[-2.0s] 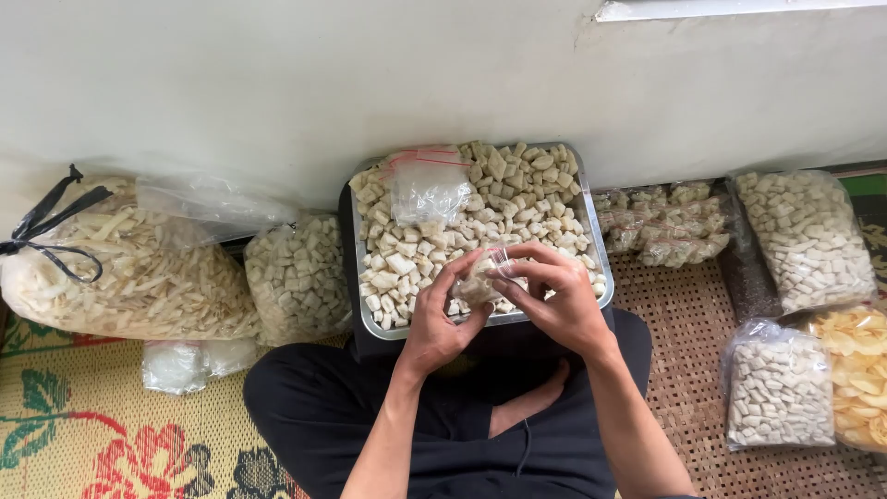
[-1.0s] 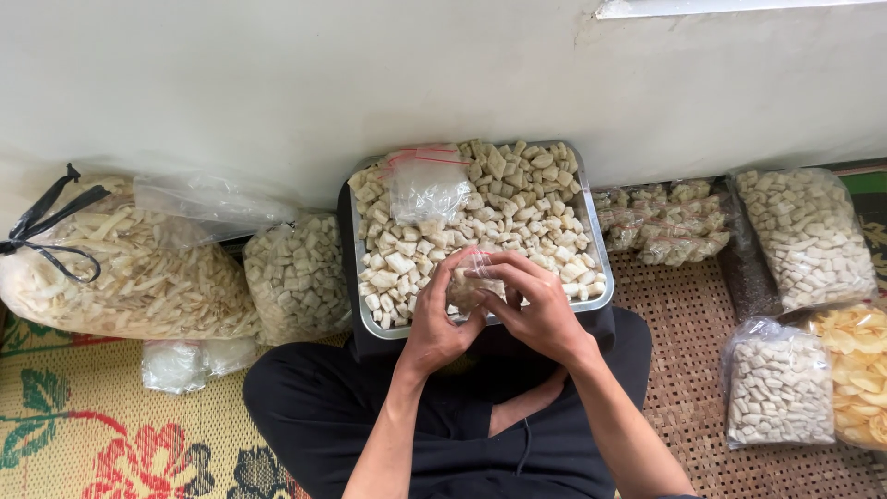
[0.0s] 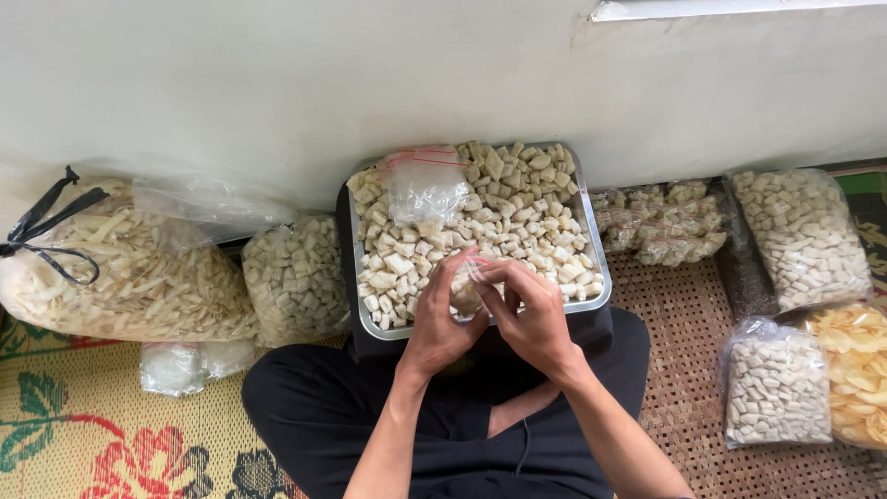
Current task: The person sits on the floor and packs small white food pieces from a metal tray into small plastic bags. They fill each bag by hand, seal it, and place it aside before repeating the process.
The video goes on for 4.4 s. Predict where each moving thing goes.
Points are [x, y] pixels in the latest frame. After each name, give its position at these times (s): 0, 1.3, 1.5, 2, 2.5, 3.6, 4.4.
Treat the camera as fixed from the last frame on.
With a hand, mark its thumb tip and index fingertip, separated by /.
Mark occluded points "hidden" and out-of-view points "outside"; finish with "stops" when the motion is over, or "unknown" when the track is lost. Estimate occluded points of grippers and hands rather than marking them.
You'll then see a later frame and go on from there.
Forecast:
small clear zip bag of white food pieces: [467, 287] [489, 276] [490, 272] [483, 270] [471, 263] [482, 272] [481, 274]
left hand: [483, 313]/[476, 249] [501, 297]/[480, 252] [500, 294]/[477, 248] [496, 289]/[464, 241] [493, 285]/[445, 240] [499, 297]/[462, 246] [499, 294]/[466, 245]
right hand: [480, 283]/[478, 282] [495, 263]/[507, 273] [496, 266]/[507, 273] [508, 257]/[503, 255] [572, 233]/[566, 226] [515, 259]/[511, 257] [498, 286]/[505, 279]

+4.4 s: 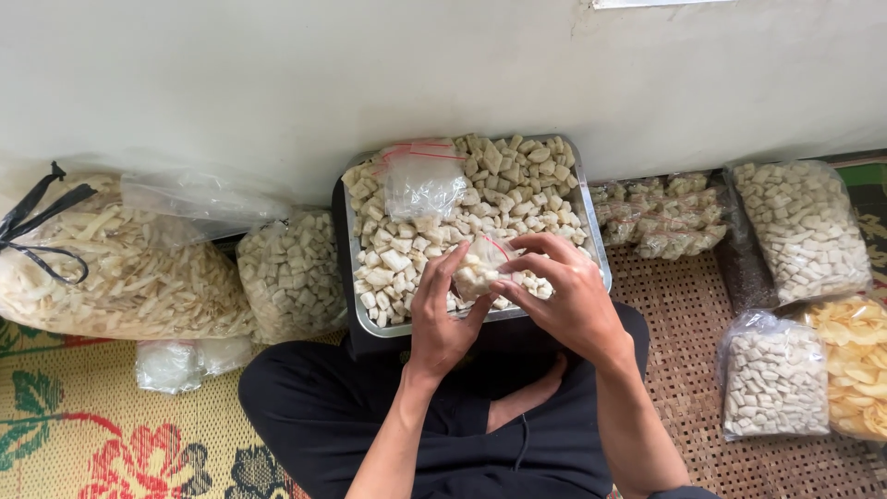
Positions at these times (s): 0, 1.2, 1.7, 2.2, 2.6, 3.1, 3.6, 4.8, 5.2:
right hand: [498, 281]/[505, 274] [508, 265]/[503, 263] [563, 238]/[558, 231] [546, 260]/[544, 252] [537, 247]/[540, 235] [514, 249]/[521, 242] [495, 268]/[508, 252] [490, 266]/[497, 257] [493, 267]/[491, 261]

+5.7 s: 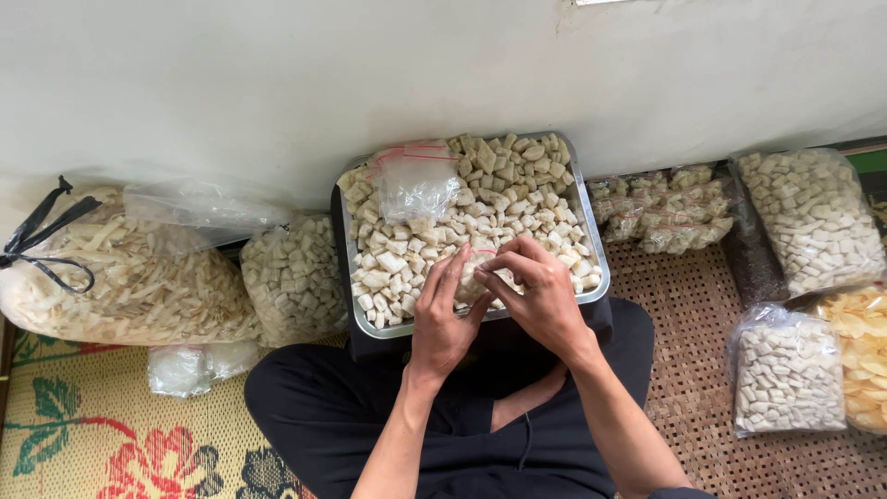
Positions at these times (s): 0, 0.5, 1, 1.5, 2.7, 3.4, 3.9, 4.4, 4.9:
left hand: [498, 293]/[468, 240] [501, 294]/[470, 244] [496, 299]/[471, 246] [501, 309]/[472, 255] [496, 295]/[468, 252] [495, 295]/[472, 253] [497, 292]/[471, 249] [501, 298]/[472, 247] [502, 305]/[471, 259]
right hand: [482, 271]/[486, 271] [490, 271]/[493, 267] [490, 266]/[492, 268] [514, 277]/[505, 284] [540, 252]/[537, 239] [502, 280]/[505, 275] [492, 287]/[490, 279] [498, 273]/[488, 272] [514, 270]/[510, 255]

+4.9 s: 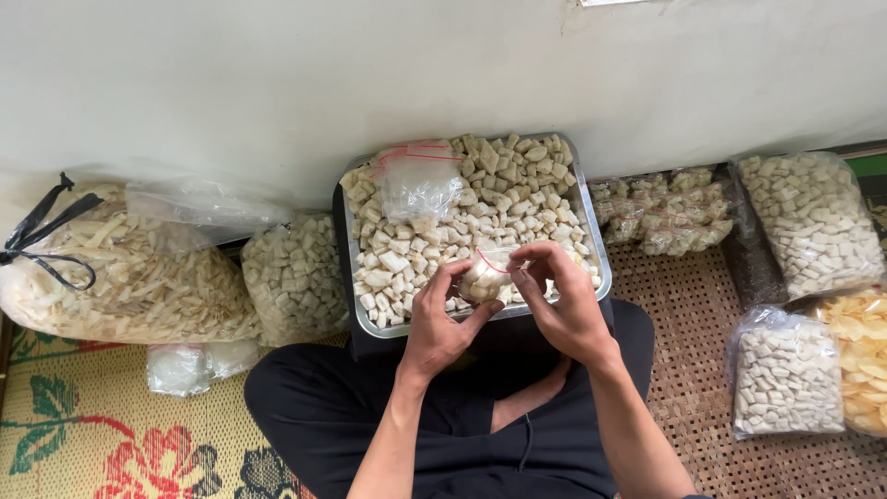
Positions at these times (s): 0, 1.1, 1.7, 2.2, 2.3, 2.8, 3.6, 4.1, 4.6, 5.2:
left hand: [504, 305]/[473, 259] [506, 305]/[477, 263] [495, 297]/[467, 265] [498, 296]/[470, 266] [499, 295]/[471, 266] [498, 299]/[471, 267] [501, 296]/[474, 266] [507, 301]/[480, 265] [505, 301]/[480, 263] [485, 290]/[464, 263]
right hand: [516, 270]/[512, 255] [505, 271]/[501, 269] [550, 255]/[551, 252] [540, 255]/[535, 249] [539, 253]/[530, 251] [537, 244]/[534, 232] [494, 274]/[492, 271] [492, 275]/[488, 268] [491, 272]/[485, 270] [557, 258]/[567, 260]

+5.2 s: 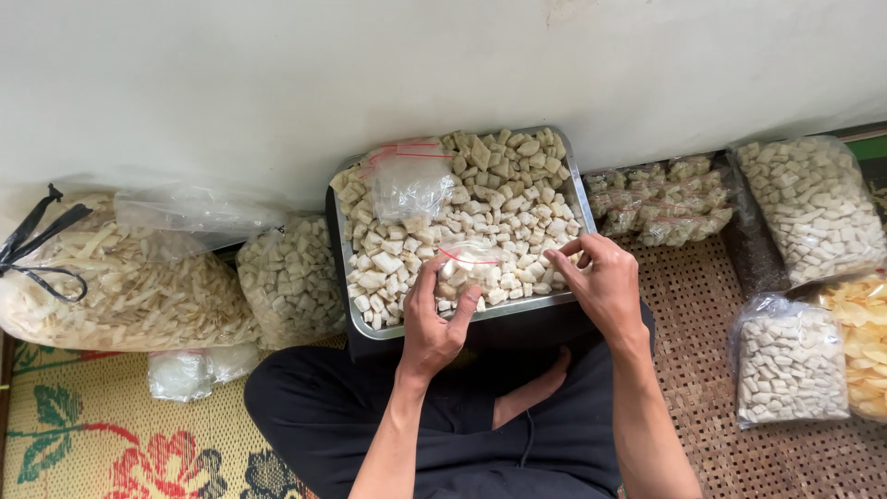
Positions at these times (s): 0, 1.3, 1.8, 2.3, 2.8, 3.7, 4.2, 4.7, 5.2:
small clear zip bag of white food pieces: [468, 269] [472, 281] [470, 288] [476, 300] [472, 283] [472, 280] [474, 267] stops
left hand: [477, 287]/[455, 261] [497, 300]/[472, 271] [492, 311]/[473, 254] [497, 316]/[480, 253] [494, 303]/[464, 248] [502, 304]/[458, 247] [506, 294]/[464, 236] [501, 294]/[468, 242] [499, 292]/[471, 241]
right hand: [551, 252]/[561, 254] [486, 261]/[481, 256] [479, 281]/[478, 276] [480, 289]/[476, 283] [479, 270]/[476, 249] [538, 246]/[541, 233] [528, 248]/[533, 235] [511, 257]/[514, 240] [498, 269]/[498, 258]

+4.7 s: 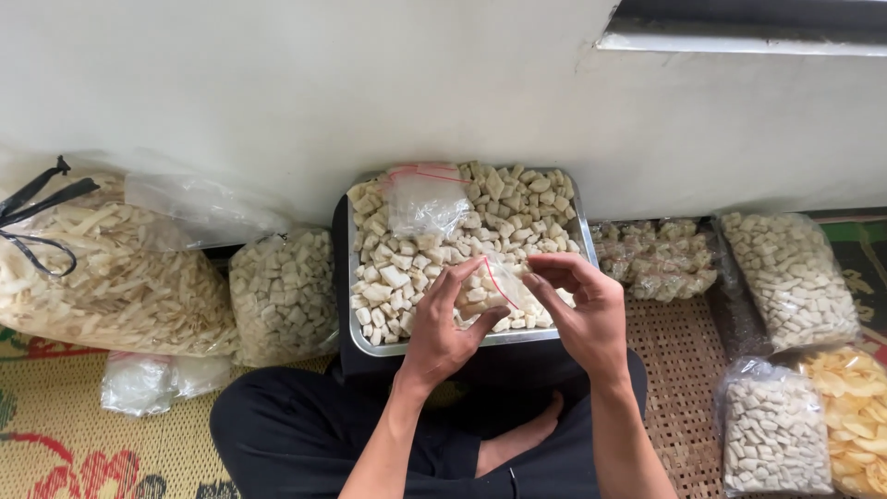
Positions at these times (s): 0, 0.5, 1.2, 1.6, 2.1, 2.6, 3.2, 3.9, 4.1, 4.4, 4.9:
right hand: [526, 277]/[531, 259] [512, 287]/[514, 276] [515, 288]/[511, 290] [501, 302]/[510, 305] [499, 299]/[514, 304] [499, 296]/[511, 299] [497, 298]/[504, 300] [501, 295]/[508, 301] stops

